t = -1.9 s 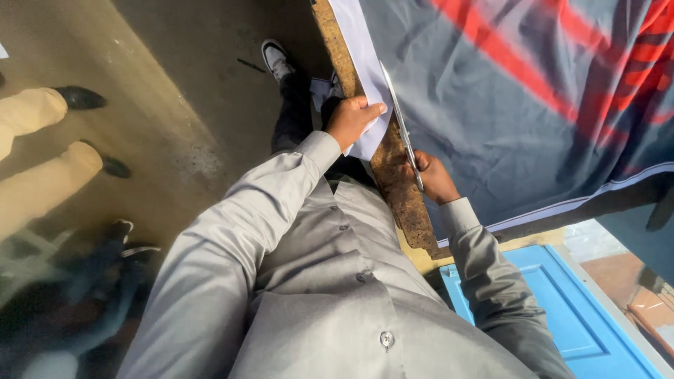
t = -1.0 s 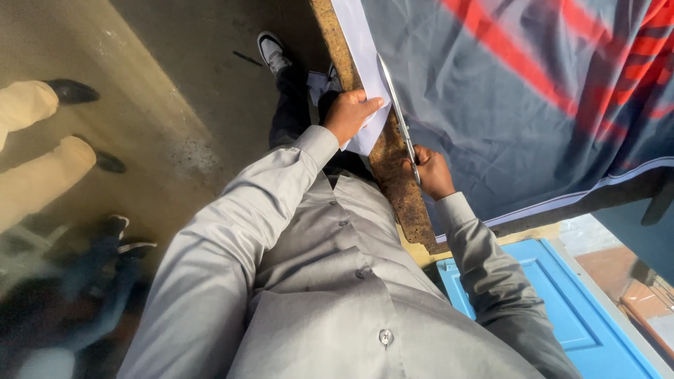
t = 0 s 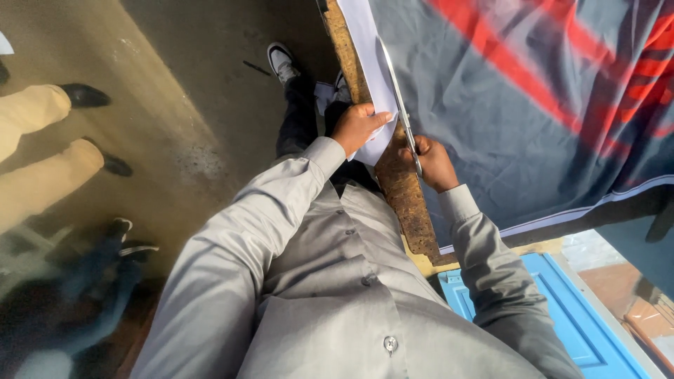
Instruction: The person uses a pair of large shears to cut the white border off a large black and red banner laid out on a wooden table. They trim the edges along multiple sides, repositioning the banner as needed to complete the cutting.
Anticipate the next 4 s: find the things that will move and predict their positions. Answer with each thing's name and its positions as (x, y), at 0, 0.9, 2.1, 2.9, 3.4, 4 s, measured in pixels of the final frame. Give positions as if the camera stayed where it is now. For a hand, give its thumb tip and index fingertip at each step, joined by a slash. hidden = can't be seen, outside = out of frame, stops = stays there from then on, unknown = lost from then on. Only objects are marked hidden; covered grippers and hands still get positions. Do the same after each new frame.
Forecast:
large metal shears: (403, 113) (398, 98) (383, 54) (372, 21) (371, 12) outside
white fabric border strip: (373, 69) (372, 69) (367, 69) (364, 61) (364, 53) (359, 30)
right hand: (401, 157)/(408, 158) (388, 138)/(398, 140) (380, 94)/(387, 96) (368, 65)/(384, 69) (367, 55)/(376, 58) (361, 38)/(370, 41)

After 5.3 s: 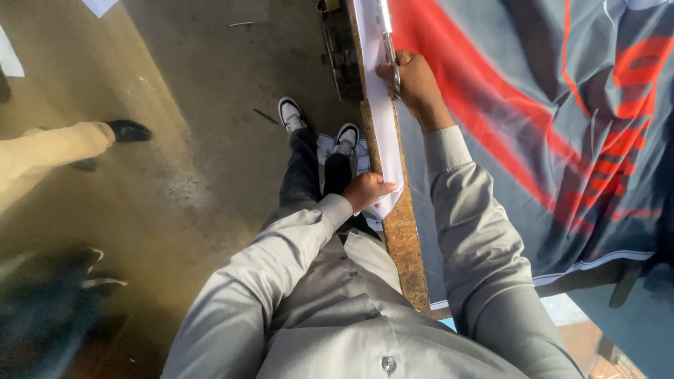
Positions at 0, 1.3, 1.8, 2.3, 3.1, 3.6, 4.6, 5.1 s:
large metal shears: (388, 37) (627, 111) (631, 123) (633, 137) (608, 246) (596, 164) (601, 42) (605, 43)
black and red banner: (537, 142) (520, 155) (519, 149) (516, 150) (539, 162) (610, 141) (620, 40) (589, 25)
white fabric border strip: (379, 105) (368, 91) (368, 83) (365, 82) (394, 107) (404, 23) outside outside
left hand: (396, 186)/(373, 193) (385, 183)/(365, 188) (382, 184)/(363, 191) (380, 185)/(362, 187) (411, 256)/(406, 254) (449, 60)/(457, 46) outside unknown
right hand: (380, 74)/(395, 77) (584, 129)/(600, 134) (601, 162)/(611, 157) (602, 170)/(611, 165) (603, 250)/(597, 252) (554, 174)/(570, 183) (573, 36)/(572, 66) (573, 33)/(577, 64)

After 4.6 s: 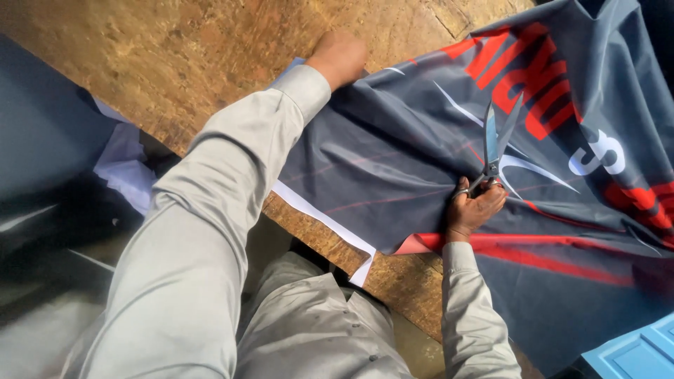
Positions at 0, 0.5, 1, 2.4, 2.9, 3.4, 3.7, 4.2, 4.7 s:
large metal shears: (492, 166) (495, 164) (495, 163) (431, 300) (413, 288) (404, 280) (403, 278) (405, 275) (406, 272)
black and red banner: (500, 168) (481, 152) (461, 153) (510, 211) stops
white fabric border strip: (300, 204) (300, 204) (300, 204) (342, 246) (351, 241) (350, 249) stops
right hand: (465, 177)/(484, 187) (464, 172)/(487, 184) (463, 173)/(485, 184) (440, 333)/(448, 328) (424, 320)/(431, 317) (411, 311)/(420, 305) (410, 310)/(420, 303) (413, 304)/(422, 300) (418, 299)/(424, 299)

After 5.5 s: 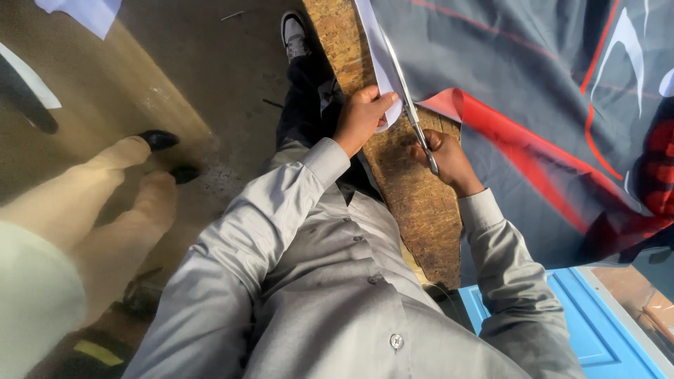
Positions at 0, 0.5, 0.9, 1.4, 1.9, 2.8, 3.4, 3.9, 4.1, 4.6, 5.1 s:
large metal shears: (412, 113) (410, 111) (406, 95) (401, 89) (396, 76) (386, 50) (372, 13) (369, 8) outside outside outside
white fabric border strip: (379, 59) (378, 60) (381, 60) (379, 58) (376, 54) (370, 50) (363, 38) (361, 32) (360, 32) (360, 29) (357, 24)
left hand: (395, 94)/(394, 100) (394, 95)/(393, 103) (392, 96)/(392, 102) (390, 100)/(389, 104) (387, 102)/(387, 105) (376, 107)/(383, 109) (372, 104)/(378, 112) (374, 103)/(378, 115) (377, 101)/(379, 114) (376, 106)/(376, 117) (376, 106)/(358, 117)
right hand: (408, 152)/(417, 153) (405, 148)/(415, 151) (401, 139)/(409, 141) (395, 133)/(405, 137) (388, 119)/(399, 123) (379, 95)/(390, 100) (368, 66)/(378, 69) (364, 59)/(376, 63) (359, 39)/(372, 44) (351, 34)/(365, 40) outside/(359, 4)

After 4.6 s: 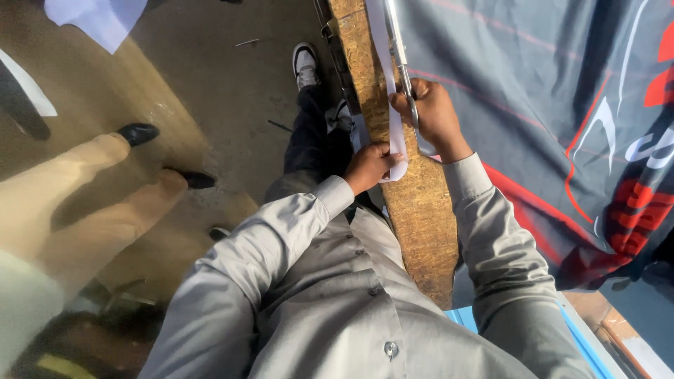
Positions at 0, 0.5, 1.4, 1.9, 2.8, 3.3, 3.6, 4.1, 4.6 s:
large metal shears: (400, 55) (395, 29) outside outside outside outside outside (398, 94) (444, 174)
white fabric border strip: (391, 89) (390, 87) (388, 82) (388, 81) (390, 77) (389, 76) (393, 75) (366, 44) (208, 29)
left hand: (400, 156)/(399, 164) (402, 157)/(385, 166) (401, 158)/(383, 166) (400, 159)/(380, 165) (402, 160)/(382, 168) (401, 161)/(378, 165) (400, 161)/(377, 164) (301, 122)/(296, 124) (218, 43)/(201, 29)
right hand: (391, 102)/(402, 108) (389, 78)/(408, 88) (384, 55)/(402, 63) (378, 38)/(396, 44) (374, 11)/(389, 27) (376, 16)/(390, 25) (373, 14)/(393, 20) (391, 122)/(402, 122) (424, 207)/(431, 208)

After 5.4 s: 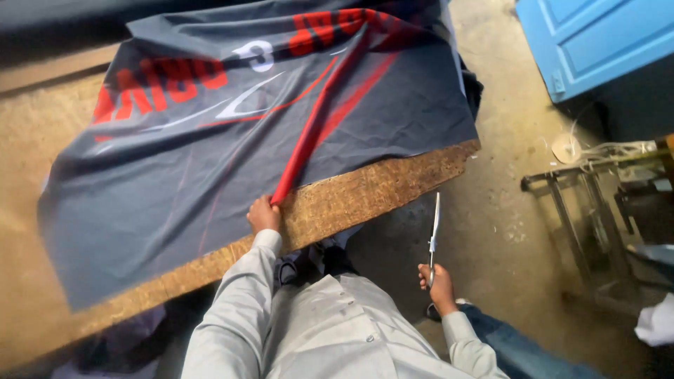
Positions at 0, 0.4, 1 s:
large metal shears: (433, 244) (414, 333) (430, 343)
black and red banner: (258, 126) (256, 129) (339, 133)
left hand: (275, 206)/(266, 197) (261, 205)/(263, 197) (408, 217)/(409, 211)
right hand: (418, 265)/(420, 270) (399, 339)/(397, 346) (418, 361)/(418, 372)

